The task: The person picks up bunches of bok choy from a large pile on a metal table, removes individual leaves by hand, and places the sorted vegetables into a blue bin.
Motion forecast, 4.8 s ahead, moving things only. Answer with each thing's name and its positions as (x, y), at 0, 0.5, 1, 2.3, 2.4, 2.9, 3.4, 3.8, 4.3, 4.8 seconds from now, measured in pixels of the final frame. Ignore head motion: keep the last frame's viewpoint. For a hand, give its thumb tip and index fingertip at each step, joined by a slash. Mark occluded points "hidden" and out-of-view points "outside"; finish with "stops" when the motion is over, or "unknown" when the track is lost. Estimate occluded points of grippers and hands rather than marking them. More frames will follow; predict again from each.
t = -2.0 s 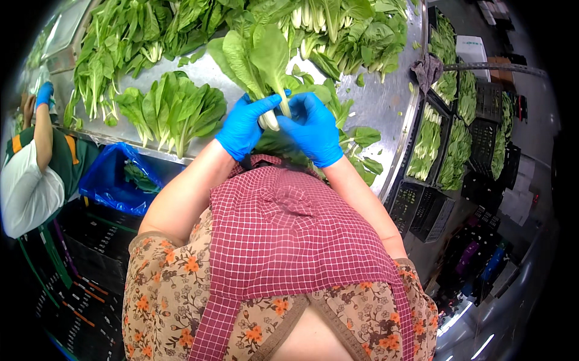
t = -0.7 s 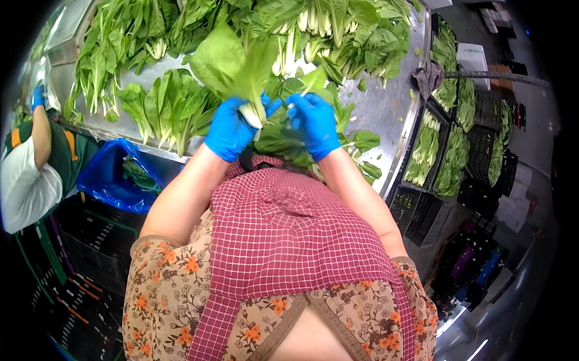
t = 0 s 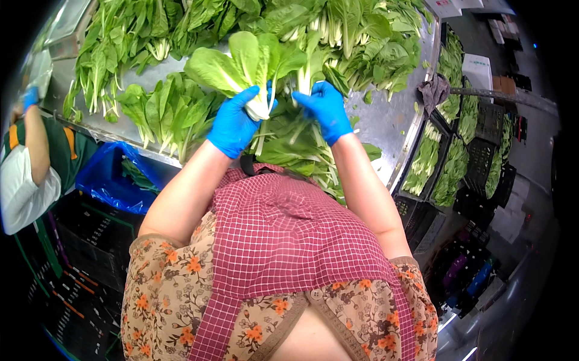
bok choy bunch: (246, 70) (279, 71) (207, 61) (263, 71) (252, 73) (149, 102) (166, 108) (172, 111) stops
bok choy bunch: hidden hidden hidden hidden hidden (283, 66) (291, 68) (319, 71) (295, 87) (270, 79)
left hand: (253, 88)/(260, 80) (286, 113)/(283, 96) (225, 82)/(233, 77) (274, 114)/(278, 106) (267, 114)/(275, 107) (165, 130)/(140, 112) (168, 121)/(128, 91) (295, 122)/(296, 102) (298, 104)/(298, 101) (275, 89)/(280, 82)
right hand: (295, 95)/(307, 95) (283, 131)/(297, 123) (298, 112)/(304, 109) (289, 125)/(293, 122) (290, 121)/(291, 119) (297, 115)/(301, 115) (297, 88)/(299, 91) (319, 113)/(319, 110) (299, 129)/(309, 116) (301, 132)/(307, 120)

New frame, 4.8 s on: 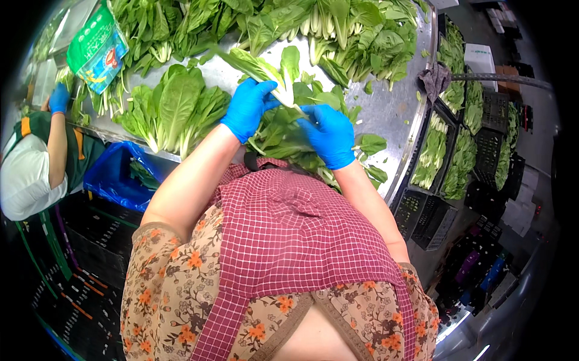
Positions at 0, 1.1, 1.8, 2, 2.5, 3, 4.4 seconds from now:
bok choy bunch: (267, 74) (247, 32) (207, 65) (210, 64) (274, 81) (250, 65) (244, 44)
left hand: (273, 83)/(277, 77) (263, 49)/(242, 33) (236, 75)/(234, 71) (240, 76)/(239, 71) (287, 103)/(293, 93) (279, 86)/(279, 80) (263, 64)/(264, 59)
right hand: (301, 123)/(306, 111) (298, 131)/(305, 119) (315, 109)/(321, 106) (319, 101)/(321, 101) (299, 119)/(289, 117) (322, 105)/(316, 102) (277, 126)/(281, 119)

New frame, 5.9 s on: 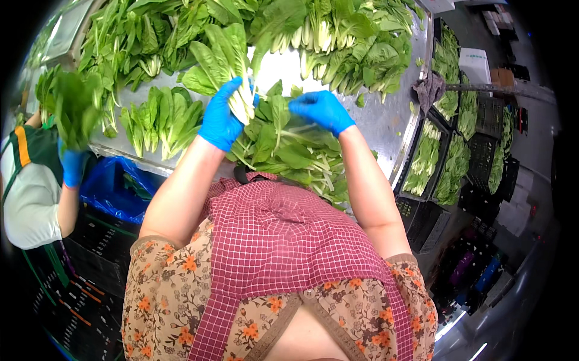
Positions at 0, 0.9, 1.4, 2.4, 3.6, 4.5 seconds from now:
bok choy bunch: (222, 69) (266, 70) (156, 111) (166, 115) stops
bok choy bunch: hidden hidden hidden (322, 37) (222, 83) (243, 75)
left hand: (236, 83)/(246, 80) (276, 99)/(271, 87) (158, 134)/(149, 124) (252, 99)/(249, 81) (252, 102)/(256, 94) (267, 97)/(267, 89)
right hand: (296, 106)/(299, 107) (279, 122)/(279, 126) (293, 104)/(300, 97) (309, 55)/(312, 63) (285, 113)/(291, 115) (281, 108)/(284, 109)

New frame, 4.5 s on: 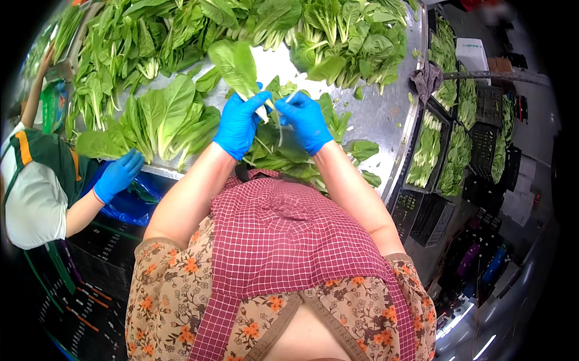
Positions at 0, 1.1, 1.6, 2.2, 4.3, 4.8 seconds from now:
bok choy bunch: (239, 74) (233, 83) (242, 86) (225, 68) (235, 53) (217, 39)
left hand: (263, 94)/(263, 86) (249, 102)/(253, 95) (263, 107)/(267, 97) (239, 99)/(241, 89) (252, 82)/(252, 75) (237, 66)/(237, 59)
right hand: (278, 104)/(281, 105) (302, 72)/(303, 80) (290, 125)/(287, 128) (276, 150)/(278, 141) (274, 120)/(279, 113) (290, 39)/(290, 45)

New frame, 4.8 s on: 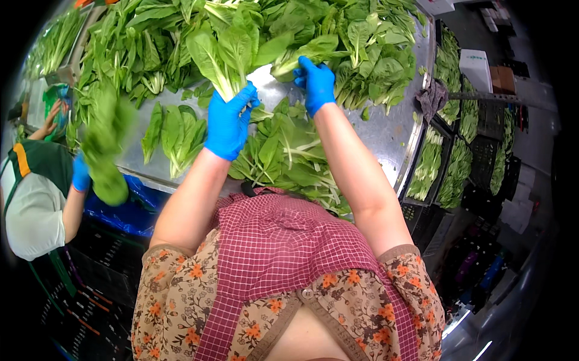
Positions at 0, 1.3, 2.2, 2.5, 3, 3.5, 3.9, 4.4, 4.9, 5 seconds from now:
bok choy bunch: (228, 58) (237, 58) (256, 63) (266, 74) (253, 89) (235, 136) (167, 132) (173, 142) stops
left hand: (248, 89)/(248, 80) (261, 83)/(254, 70) (282, 96)/(284, 90) (289, 107)/(291, 96) (272, 124)/(269, 107) (240, 171)/(221, 144) (179, 157)/(160, 140) (206, 118)/(191, 90) (212, 25)/(230, 1) (214, 24)/(225, 2)
right hand: (301, 57)/(300, 62) (276, 142)/(276, 130) (345, 78)/(341, 77) (303, 113)/(311, 97) (286, 153)/(292, 127) (317, 167)/(327, 146) (317, 167)/(327, 146) (314, 169)/(324, 149) (310, 174)/(320, 152) (310, 174)/(320, 152)

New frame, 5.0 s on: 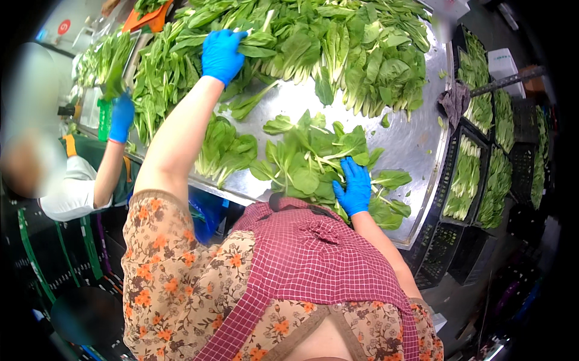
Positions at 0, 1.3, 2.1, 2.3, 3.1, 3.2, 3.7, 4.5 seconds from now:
bok choy bunch: (222, 42) (329, 147) (347, 137) (355, 133) (300, 148) (289, 160) (235, 117) (233, 93)
left hand: (239, 49)/(245, 30) (329, 152)/(325, 143) (336, 157)/(331, 148) (329, 165)/(326, 162) (314, 172)/(316, 160) (307, 172)/(311, 157) (248, 117)/(255, 109) (238, 88)/(244, 79)
right hand: (336, 182)/(345, 161) (336, 186)/(341, 165) (347, 167)/(342, 171) (352, 163)/(345, 165) (322, 186)/(319, 182) (317, 184)/(317, 185) (266, 50)/(265, 39) (252, 81)/(247, 68)

